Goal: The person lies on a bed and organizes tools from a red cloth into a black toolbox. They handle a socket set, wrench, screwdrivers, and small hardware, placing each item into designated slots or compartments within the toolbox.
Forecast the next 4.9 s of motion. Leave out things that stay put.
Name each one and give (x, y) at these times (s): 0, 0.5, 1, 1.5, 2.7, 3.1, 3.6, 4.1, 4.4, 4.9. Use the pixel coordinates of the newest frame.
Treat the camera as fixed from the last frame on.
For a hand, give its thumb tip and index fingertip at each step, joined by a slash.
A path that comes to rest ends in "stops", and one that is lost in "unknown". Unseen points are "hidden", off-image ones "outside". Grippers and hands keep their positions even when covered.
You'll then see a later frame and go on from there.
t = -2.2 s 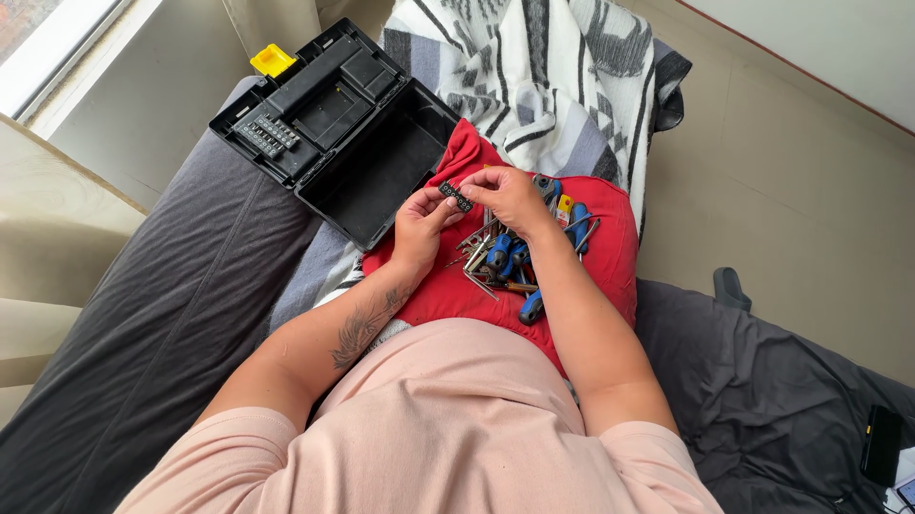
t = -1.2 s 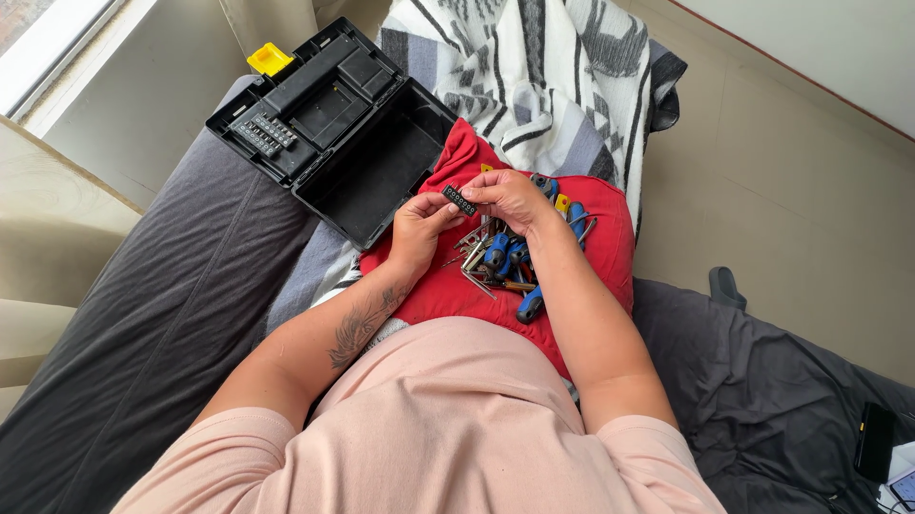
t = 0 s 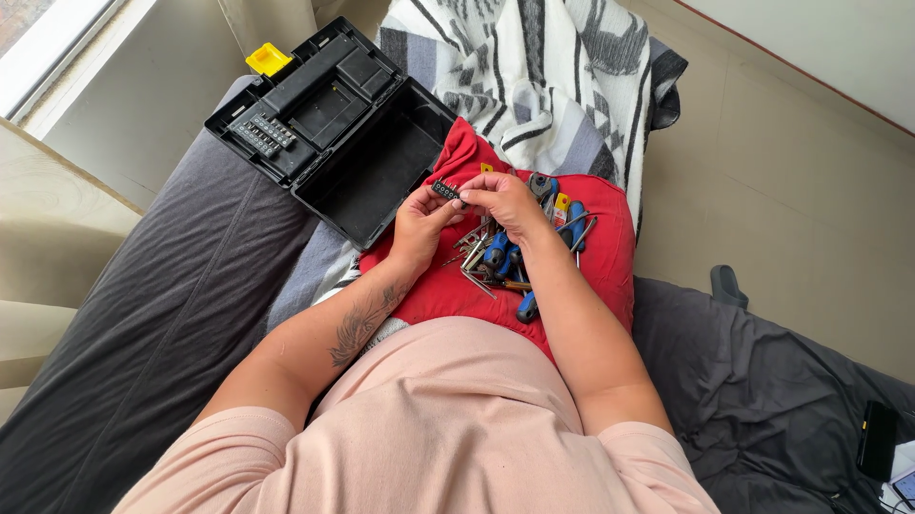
right hand: (461, 194)/(461, 187) (497, 156)/(497, 154) (463, 196)/(459, 186) (469, 194)/(465, 191) (460, 186)/(461, 177) (461, 188)/(460, 180) (468, 188)/(462, 182) (461, 188)/(462, 177) (460, 188)/(460, 181) (459, 193)/(459, 187)

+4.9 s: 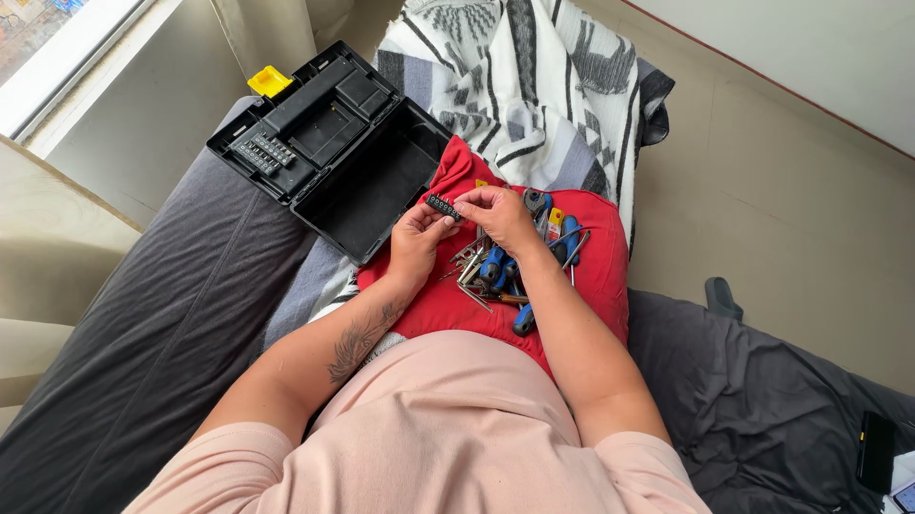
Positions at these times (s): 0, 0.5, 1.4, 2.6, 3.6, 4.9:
right hand: (456, 207)/(457, 202) (455, 204)/(455, 200) (465, 215)/(464, 208) (461, 204)/(456, 193) (459, 204)/(458, 198) (494, 205)/(492, 193)

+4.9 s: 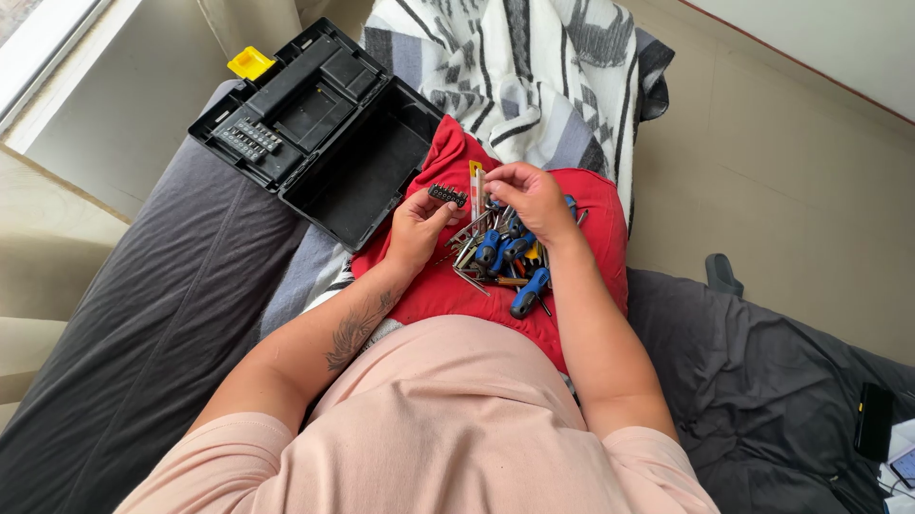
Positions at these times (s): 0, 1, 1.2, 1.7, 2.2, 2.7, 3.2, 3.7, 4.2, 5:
black screwdriver bit holder strip: (448, 194) (473, 190) (468, 184) (346, 122) (261, 119) (249, 119) stops
silver open-end wrench: (490, 221) (490, 221) (490, 221) (490, 221) (490, 221) (490, 221) (509, 194) (516, 191) (487, 163) (455, 180)
left hand: (455, 205)/(453, 197) (475, 199)/(475, 195) (469, 190)/(471, 190) (326, 142)/(318, 125) (272, 136)/(225, 95) (339, 143)/(319, 94) (493, 203)/(495, 173) (492, 210)/(493, 186) (479, 211)/(476, 175) (450, 222)/(447, 197)
right hand: (489, 186)/(487, 173) (559, 198)/(557, 185) (511, 191)/(513, 175) (359, 141)/(360, 121) (270, 127)/(278, 121) (358, 141)/(356, 136) (525, 169)/(521, 152) (522, 163)/(531, 144) (500, 117)/(510, 102) (464, 164)/(471, 139)

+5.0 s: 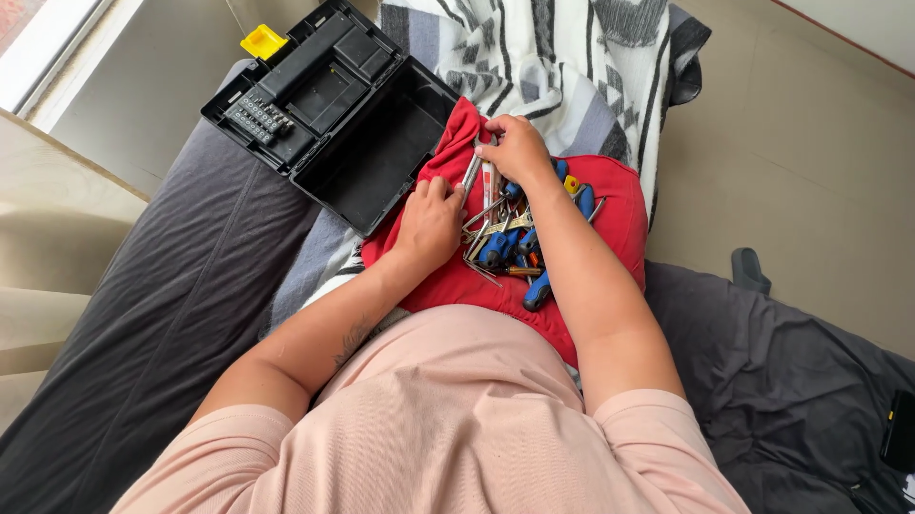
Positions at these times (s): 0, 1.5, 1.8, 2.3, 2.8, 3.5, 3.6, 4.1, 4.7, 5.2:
silver open-end wrench: (470, 171) (476, 158) (464, 165) (439, 138) (383, 133) (398, 149) (397, 148) (391, 161) (384, 178) (384, 178)
left hand: (464, 215)/(461, 190) (460, 202)/(452, 177) (454, 208)/(444, 186) (419, 195)/(421, 158) (357, 175)/(362, 149) (388, 164)/(383, 159) (378, 181)/(386, 160) (420, 147)/(424, 135) (481, 190)/(489, 174) (476, 194)/(487, 180)
right hand: (480, 155)/(488, 129) (500, 117)/(505, 98) (492, 131)/(491, 120) (475, 99)/(478, 84) (409, 115)/(401, 92) (412, 140)/(403, 134) (409, 133)/(400, 128) (452, 133)/(438, 117) (529, 174)/(516, 158) (501, 196)/(499, 180)

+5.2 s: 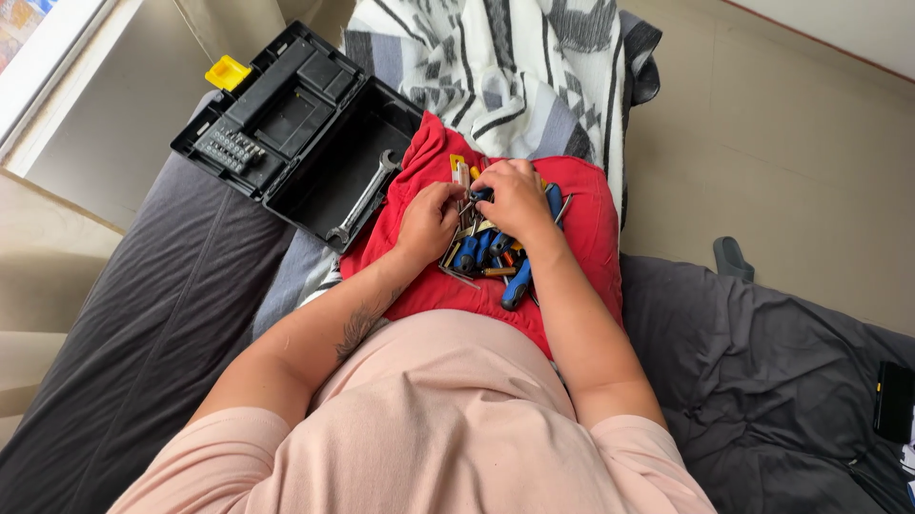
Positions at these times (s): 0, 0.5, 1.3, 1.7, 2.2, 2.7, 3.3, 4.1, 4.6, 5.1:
small black hex key: (466, 204) (457, 192) (437, 183) (434, 188) (437, 192) (438, 189) (419, 173) (347, 179) (340, 185) (333, 192)
left hand: (454, 207)/(463, 193) (456, 195)/(454, 169) (438, 205)/(433, 177) (435, 200)/(426, 172) (443, 204)/(438, 192) (441, 196)/(437, 194) (424, 184)/(423, 174) (334, 187)/(340, 191) (391, 198)/(391, 192) (427, 220)/(434, 212)
right hand: (480, 207)/(476, 192) (458, 175)/(451, 167) (443, 184)/(440, 183) (447, 189)/(442, 180) (442, 184)/(442, 179) (446, 195)/(438, 186) (429, 168)/(426, 162) (405, 180)/(401, 175) (446, 223)/(437, 220) (436, 247)/(438, 237)

